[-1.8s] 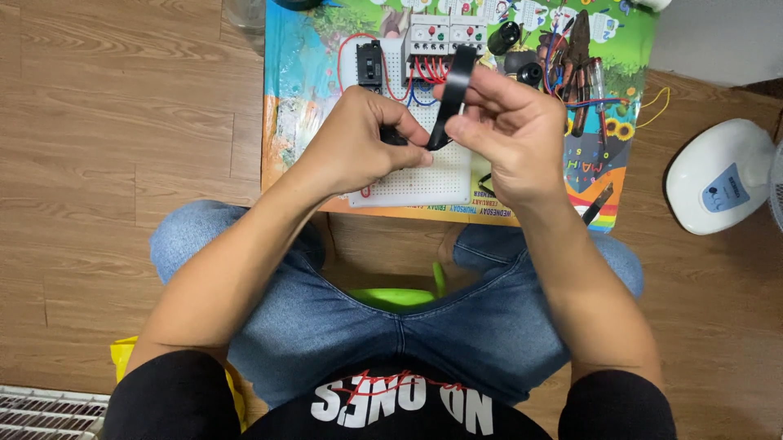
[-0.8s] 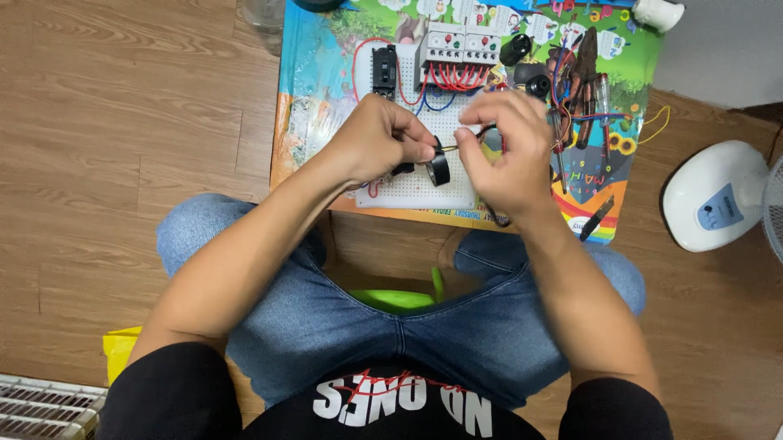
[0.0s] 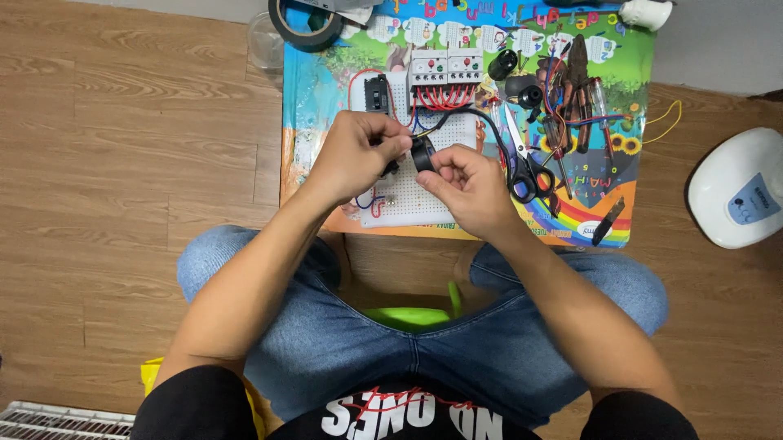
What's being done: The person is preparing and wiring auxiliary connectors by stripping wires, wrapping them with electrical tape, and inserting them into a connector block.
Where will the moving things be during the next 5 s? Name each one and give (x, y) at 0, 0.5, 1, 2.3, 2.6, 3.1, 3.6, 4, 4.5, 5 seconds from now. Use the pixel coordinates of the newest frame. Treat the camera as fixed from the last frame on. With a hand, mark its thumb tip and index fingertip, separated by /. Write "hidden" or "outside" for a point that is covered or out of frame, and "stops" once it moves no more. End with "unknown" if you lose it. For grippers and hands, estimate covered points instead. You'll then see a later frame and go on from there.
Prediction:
small roll of black electrical tape: (423, 155) (439, 191) (462, 154) (433, 138) (422, 156) (411, 154) (421, 160) (443, 177) (456, 147) (441, 128)
black round switch with cable and blue connector: (459, 112) (467, 127) (427, 168) (423, 154) (413, 166) (441, 123) (455, 118) (450, 117) (413, 178) (414, 157)
left hand: (404, 143)/(411, 139) (418, 149)/(426, 143) (429, 163)/(438, 170) (414, 161)/(414, 165) (417, 186)/(412, 184) (409, 155)/(407, 145) (402, 150)/(407, 142) (410, 143)/(411, 133) (428, 192)/(430, 183) (425, 162)/(408, 169)
right hand: (423, 174)/(432, 176) (442, 215)/(441, 201) (459, 161)/(471, 98) (425, 166)/(429, 139) (424, 159)/(425, 162) (435, 145)/(454, 146) (413, 181)/(419, 174) (444, 214)/(444, 193) (469, 145)/(500, 119) (450, 115)/(465, 106)

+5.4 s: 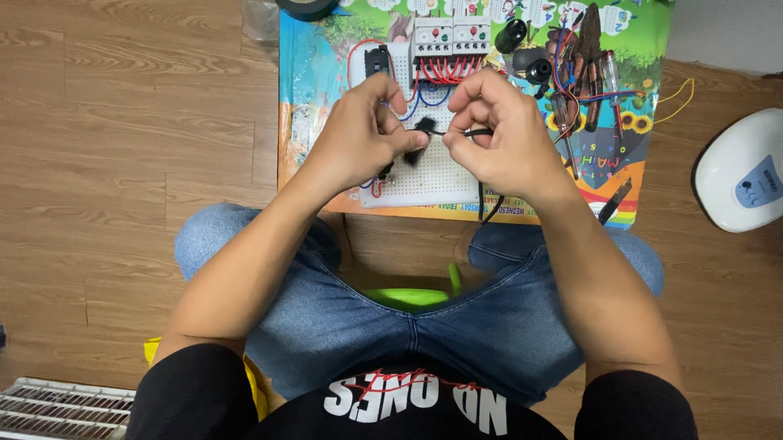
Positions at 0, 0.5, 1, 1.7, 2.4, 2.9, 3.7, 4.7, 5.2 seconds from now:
small roll of black electrical tape: (416, 144) (411, 155) (435, 130) (456, 99) (433, 89) (409, 105) (464, 135) (491, 142) (489, 135)
black-handled scissors: (539, 152) (539, 152) (539, 152) (535, 135) (533, 129) (558, 236) (465, 217) (470, 202) (473, 194)
black round switch with cable and blue connector: (465, 133) (439, 107) (464, 66) (454, 39) (453, 24) (460, 35) (492, 59) (488, 74) (488, 60)
left hand: (425, 139)/(397, 118) (411, 122)/(406, 140) (410, 100)/(418, 108) (415, 79)/(410, 87) (400, 72)/(404, 72) (405, 79)/(404, 86) (434, 104)/(436, 110) (444, 126)/(442, 130) (447, 121)/(448, 125)
right hand: (451, 138)/(454, 113) (443, 117)/(461, 121) (433, 147)/(446, 153) (467, 122)/(463, 95) (530, 169)/(554, 158) (536, 238)/(542, 228) (461, 238)/(431, 249) (452, 218)/(438, 239) (458, 202)/(450, 230)

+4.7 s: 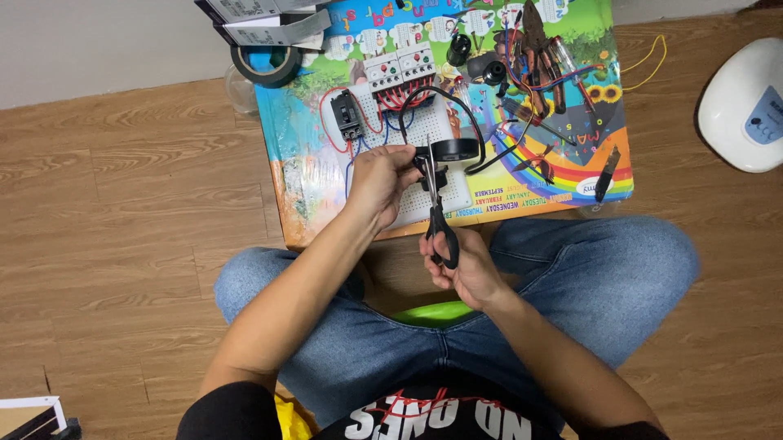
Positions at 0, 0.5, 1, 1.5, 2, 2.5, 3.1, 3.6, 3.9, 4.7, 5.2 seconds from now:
small roll of black electrical tape: (454, 150) (455, 145) (455, 93) stops
black-handled scissors: (437, 210) (442, 202) (536, 137) (497, 125) (435, 93) stops
black round switch with cable and blue connector: (438, 92) (438, 79) (416, 164) (396, 167) (392, 159) stops
left hand: (411, 147)/(411, 151) (417, 141)/(419, 145) (410, 143)/(411, 144) (392, 146)/(394, 142) (392, 158)/(402, 158) (389, 159)/(394, 150) (387, 159)/(391, 154) (381, 157)/(386, 156) (382, 158)/(389, 158) (382, 161)/(387, 160) (391, 156)/(394, 165)
right hand: (435, 228)/(429, 251) (439, 212)/(439, 240) (533, 167)/(552, 175) (501, 160)/(532, 154) (401, 144)/(391, 142) (396, 144)/(384, 139) (387, 143)/(383, 148) (399, 143)/(396, 141) (408, 123)/(404, 106) (383, 147)/(384, 151) (389, 150)/(388, 151)

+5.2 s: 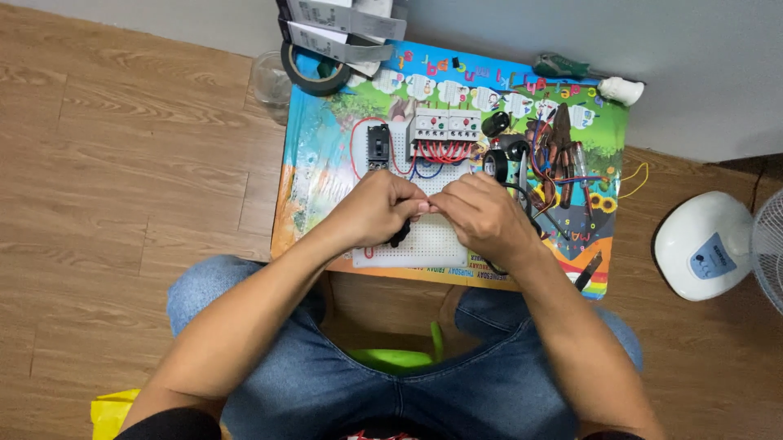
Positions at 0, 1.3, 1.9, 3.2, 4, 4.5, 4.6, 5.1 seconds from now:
black round switch with cable and blue connector: (428, 205) (447, 195) (427, 203) (416, 196) stops
left hand: (426, 208)/(426, 217) (421, 240)/(433, 188) (411, 216)/(419, 191) (390, 193)/(388, 190) (382, 188)/(390, 185) (386, 190)/(392, 190) (385, 189)/(392, 191) (398, 213)/(403, 189)
right hand: (430, 203)/(427, 203) (469, 194)/(457, 200) (430, 212)/(431, 192) (423, 212)/(421, 186) stops

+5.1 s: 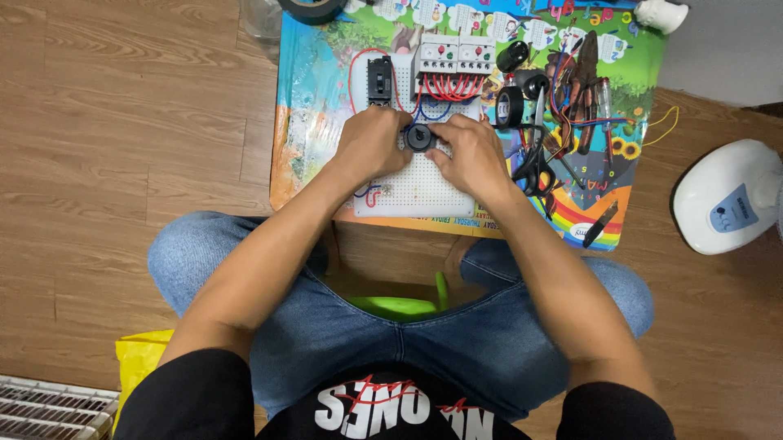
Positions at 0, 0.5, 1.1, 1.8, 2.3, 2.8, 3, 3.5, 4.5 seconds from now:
black-handled scissors: (537, 149) (537, 149) (537, 149) (537, 149) (546, 151) (635, 170) (620, 173) (600, 168) (607, 155)
black round switch with cable and blue connector: (420, 137) (452, 132) (486, 128) (505, 149) (495, 150) (487, 136) (480, 125) (477, 124) (428, 24)
left hand: (403, 156)/(408, 130) (406, 155)/(405, 127) (421, 154)/(426, 128) (474, 168)/(477, 159) (471, 174)/(471, 166) (473, 162)/(477, 155) (468, 149)/(475, 142) (467, 141)/(478, 138) (392, 52)/(401, 54)
right hand: (433, 154)/(429, 128) (544, 178)/(552, 175) (531, 163)/(529, 159) (496, 161)/(496, 160) (494, 180)/(535, 158) (565, 196)/(605, 184) (555, 199)/(586, 196) (551, 189)/(590, 182) (520, 84)/(521, 84)

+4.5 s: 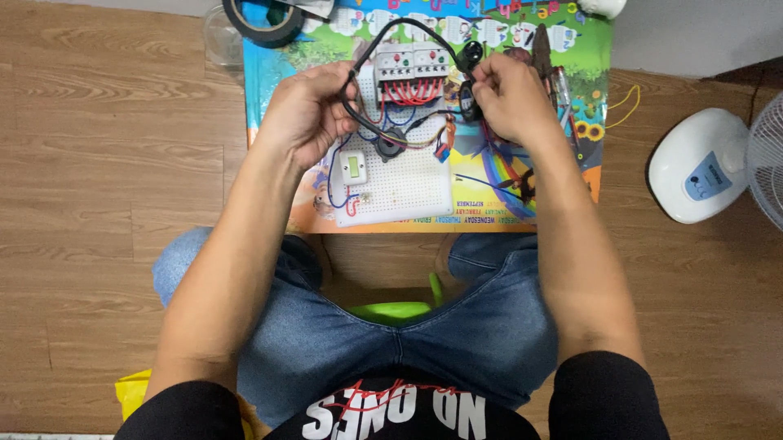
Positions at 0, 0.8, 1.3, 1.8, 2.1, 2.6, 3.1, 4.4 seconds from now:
black round switch with cable and blue connector: (379, 39) (421, 86) (425, 88) (417, 100) (428, 115) (444, 82) (478, 71) (479, 86)
left hand: (347, 70)/(357, 71) (388, 148)/(396, 135) (394, 139)/(401, 126) (398, 128)/(402, 117) (429, 120)/(428, 111) (415, 101)/(422, 83) (485, 179)/(487, 154) (439, 133)/(455, 136)
right hand: (476, 85)/(477, 85) (488, 122)/(485, 120) (482, 123)/(479, 121) (506, 140)/(493, 136) (489, 182)/(473, 193) (549, 120)/(525, 137) (510, 136)/(488, 156) (484, 165)/(474, 161)

